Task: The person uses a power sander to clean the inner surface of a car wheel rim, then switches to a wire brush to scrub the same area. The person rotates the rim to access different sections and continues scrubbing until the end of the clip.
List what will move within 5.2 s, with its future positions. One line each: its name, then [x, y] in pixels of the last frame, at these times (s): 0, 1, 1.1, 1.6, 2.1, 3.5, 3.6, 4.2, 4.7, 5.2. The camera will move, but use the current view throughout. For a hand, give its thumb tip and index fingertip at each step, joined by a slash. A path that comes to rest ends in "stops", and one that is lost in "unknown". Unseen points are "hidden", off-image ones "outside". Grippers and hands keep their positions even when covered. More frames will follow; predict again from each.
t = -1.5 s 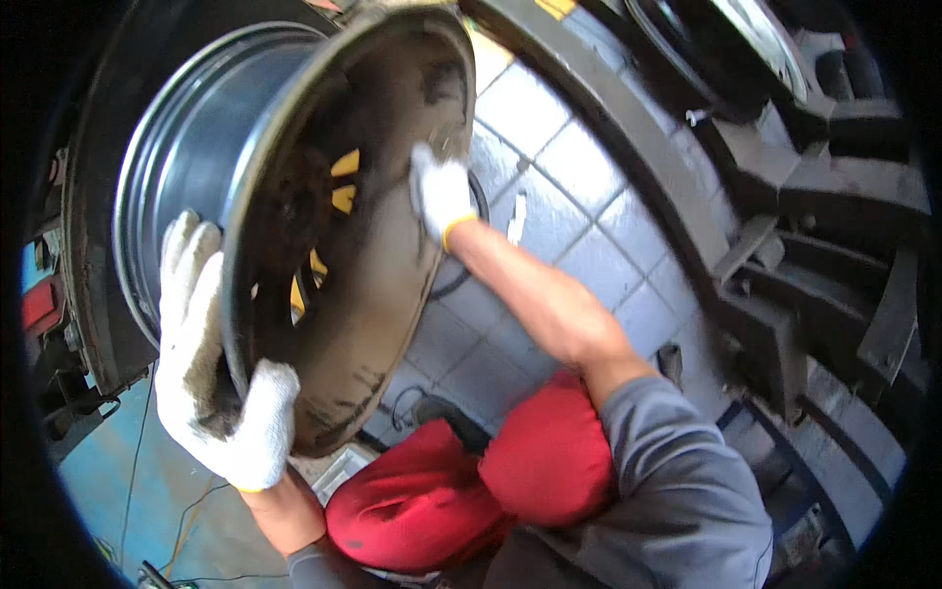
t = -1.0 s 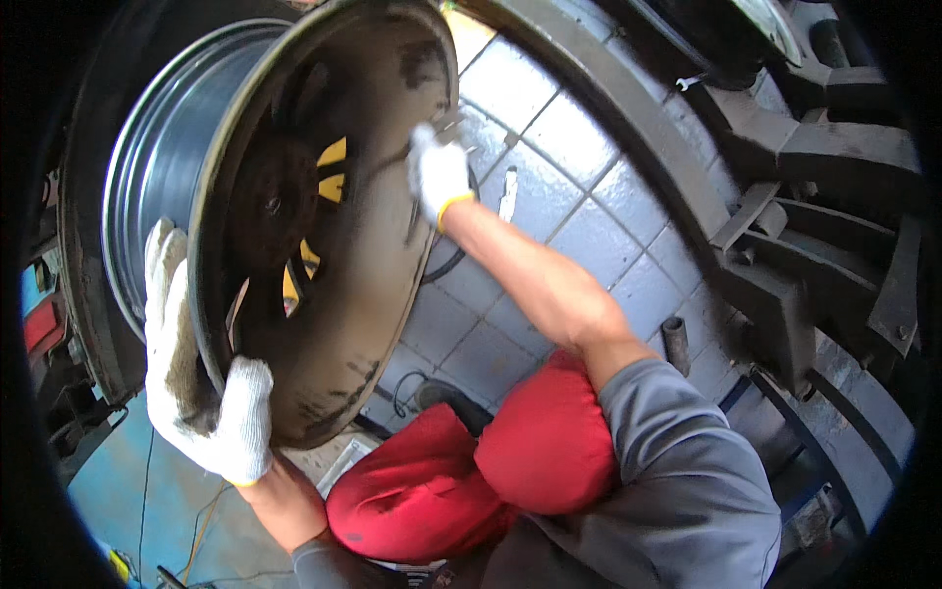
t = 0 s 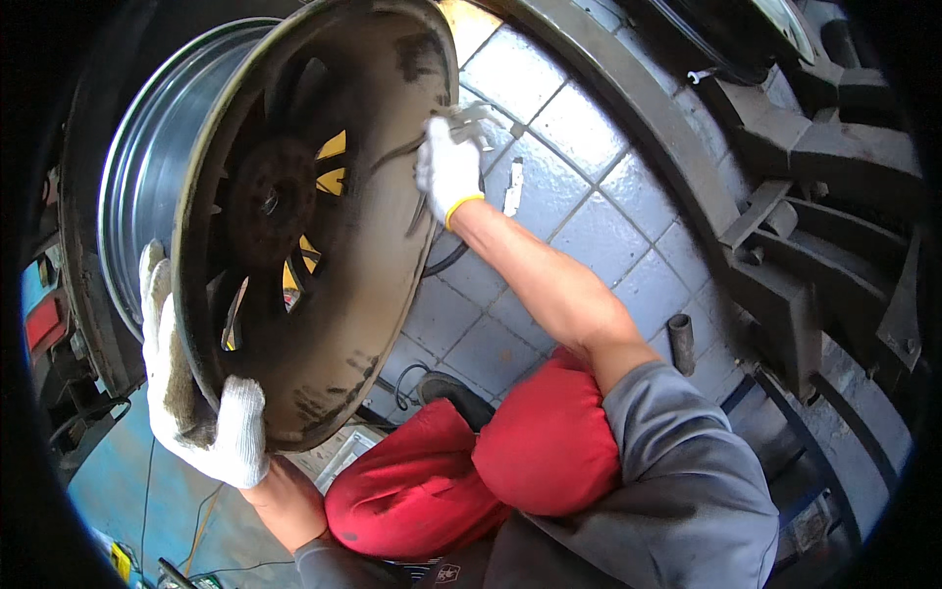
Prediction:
dark alloy wheel rim: [283, 211] [272, 236] [285, 228] [181, 454] [158, 487] stops
metal wheel-weight pliers: [442, 144] [404, 184] [412, 188] [558, 173] [597, 207] stops
angle grinder with wire brush: hidden hidden hidden hidden [308, 352] [167, 412] [222, 515] [687, 45] [711, 86] [591, 124]
left hand: [242, 378]/[169, 278] [236, 393]/[154, 301] [241, 374]/[162, 278] [267, 350]/[194, 268] [293, 354]/[279, 356] [348, 512]/[225, 456] [448, 489]/[236, 402] [719, 217]/[693, 179] [715, 213]/[680, 188] [610, 358]/[579, 264]
right hand: [432, 121]/[426, 138] [395, 165]/[396, 183] [388, 170]/[389, 190] [517, 175]/[524, 160] [635, 96]/[612, 75] outside/[302, 543] outside/[334, 505] [661, 25]/[649, 49] [675, 40]/[665, 76] [569, 146]/[585, 115]

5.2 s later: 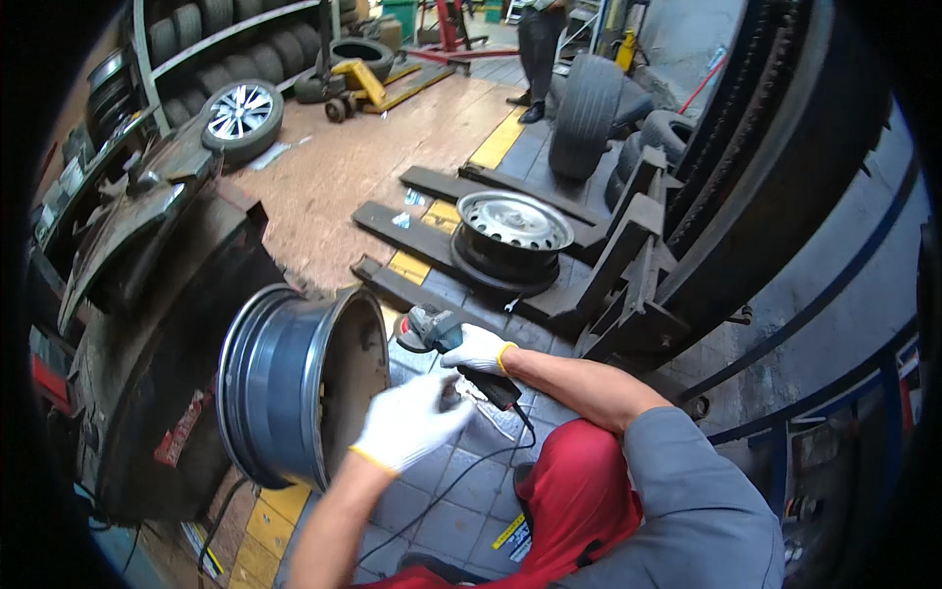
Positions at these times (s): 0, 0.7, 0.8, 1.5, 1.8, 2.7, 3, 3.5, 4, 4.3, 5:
dark alloy wheel rim: [305, 387] [317, 383] [314, 383] [298, 376] [295, 370] [305, 364] [308, 361] [305, 364] [317, 381] [315, 382] [320, 370]
angle grinder with wire brush: [453, 348] [407, 441] [401, 431] [406, 391] [408, 417] [377, 365] [395, 351] [389, 408] [406, 434] [405, 396] [400, 374]
left hand: [466, 401]/[447, 381] [335, 395]/[319, 345] [339, 394]/[322, 345] [332, 345]/[314, 307] [329, 336]/[314, 300] [326, 340]/[311, 302] [330, 336]/[315, 298] [327, 336]/[314, 299] [340, 400]/[321, 346] [331, 407]/[320, 350] [328, 452]/[300, 396]
right hand: [444, 359]/[451, 346] [405, 456]/[411, 434] [402, 447]/[407, 425] [411, 401]/[415, 378] [411, 430]/[411, 404] [382, 381]/[385, 362] [398, 367]/[401, 350] [391, 421]/[395, 397] [408, 450]/[411, 427] [408, 412]/[414, 390] [404, 389]/[408, 370]

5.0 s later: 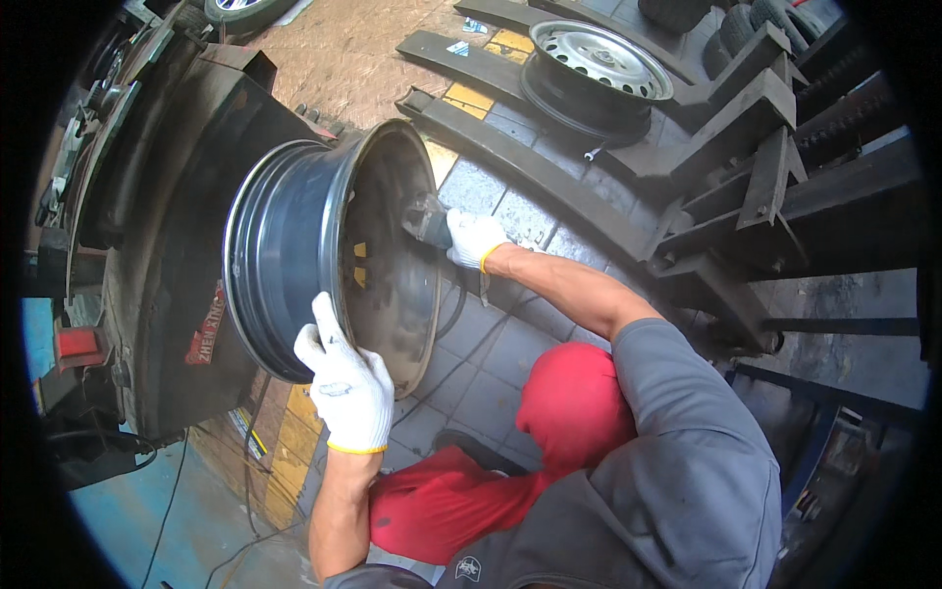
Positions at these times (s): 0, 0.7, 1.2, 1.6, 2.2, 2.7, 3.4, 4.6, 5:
dark alloy wheel rim: [336, 258] [353, 257] [346, 240] [335, 250] [339, 249] [339, 250] [332, 258] [331, 253] [337, 252]
angle grinder with wire brush: [450, 233] [435, 264] [415, 236] [408, 266] [409, 275] [429, 232] [473, 211] [473, 199] [480, 205]
left hand: [355, 353]/[312, 294] [342, 250]/[330, 185] [351, 183]/[344, 147] [348, 165]/[340, 143] [347, 158]/[341, 140] [363, 147]/[356, 131] stops
right hand: [454, 250]/[460, 228] [441, 274]/[442, 256] [425, 246]/[426, 231] [418, 287]/[423, 272] [421, 293]/[424, 279] [437, 239]/[438, 221] [466, 236]/[482, 211] [469, 222]/[489, 191] [475, 226]/[493, 198]

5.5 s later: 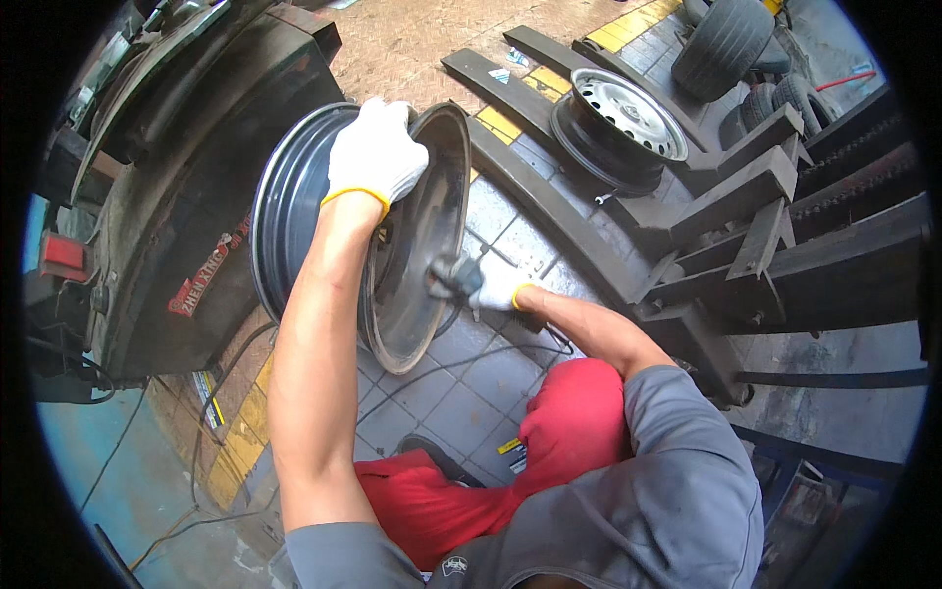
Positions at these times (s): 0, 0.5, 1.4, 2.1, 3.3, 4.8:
dark alloy wheel rim: [365, 231] [366, 236] [367, 234] [376, 291] [382, 261] [369, 251]
angle grinder with wire brush: [474, 281] [459, 211] [473, 288] [443, 290] [422, 266] [475, 256]
left hand: [409, 139]/[404, 121] [412, 143]/[404, 126] [355, 344]/[315, 280] [392, 247]/[389, 203] [411, 178]/[405, 155] [420, 146]/[412, 138]
right hand: [474, 303]/[482, 283] [456, 232]/[467, 213] [474, 305]/[482, 280] [445, 309]/[453, 288] [431, 284]/[433, 271] [476, 283]/[485, 261]

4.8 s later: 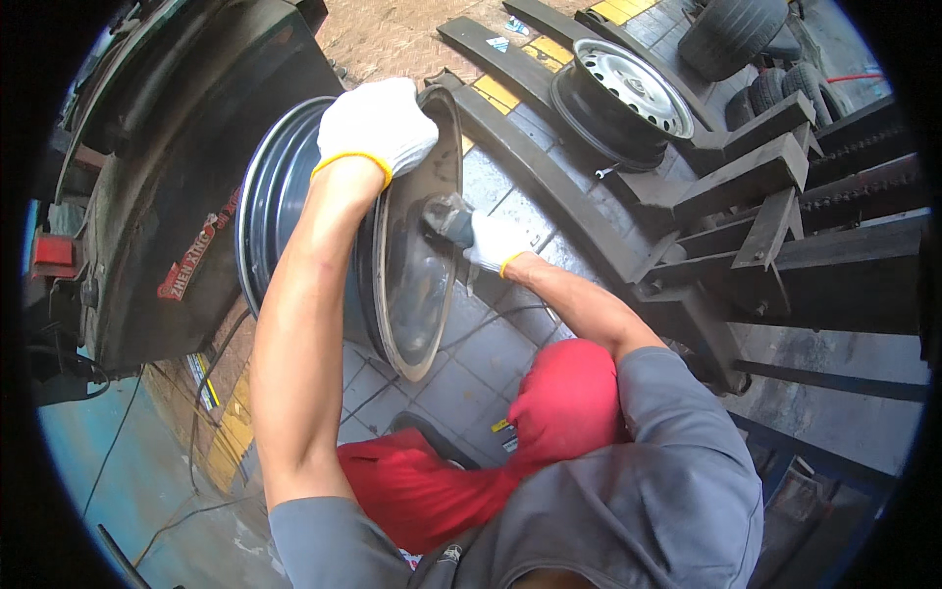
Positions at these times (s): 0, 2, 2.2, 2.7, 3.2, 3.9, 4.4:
dark alloy wheel rim: [355, 228] [371, 209] [370, 211] [365, 212] [372, 211] [370, 215] [378, 215]
angle grinder with wire brush: [469, 230] [441, 202] [421, 242] [422, 201] [424, 216] [421, 206] [456, 231]
left hand: [409, 117]/[401, 108] [411, 102]/[403, 93] [408, 104]/[402, 94] [406, 103]/[399, 93] [416, 100]/[409, 86] [411, 103]/[402, 88] [428, 121]/[405, 71]
right hand: [470, 257]/[479, 235] [441, 228]/[447, 206] [438, 250]/[436, 231] [420, 216]/[417, 203] [429, 238]/[427, 222] [418, 212]/[419, 203] [460, 246]/[466, 225]

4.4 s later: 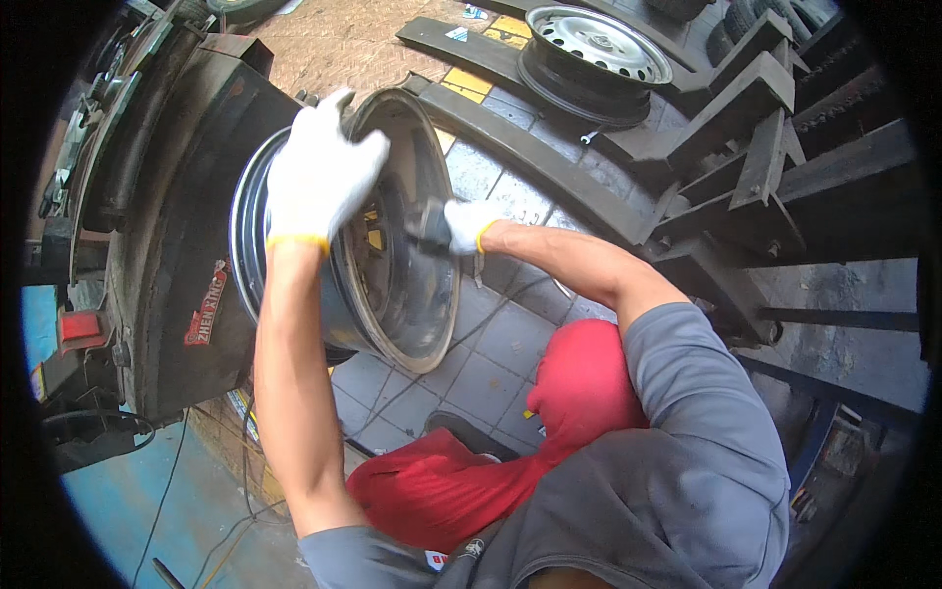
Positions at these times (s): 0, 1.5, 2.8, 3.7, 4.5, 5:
dark alloy wheel rim: [349, 233] [335, 241] [321, 232] [321, 229] [310, 243] [300, 256]
angle grinder with wire brush: [447, 227] [449, 290] [433, 209] [399, 245] [442, 222] [453, 201]
left hand: [371, 134]/[341, 93] [319, 247]/[305, 182] [325, 168]/[320, 140] [328, 175]/[319, 138] [335, 175]/[328, 143] [338, 161]/[328, 149]
right hand: [454, 240]/[457, 219] [456, 306]/[457, 280] [440, 223]/[445, 204] [413, 260]/[416, 247] [444, 241]/[445, 211] [454, 221]/[466, 194]

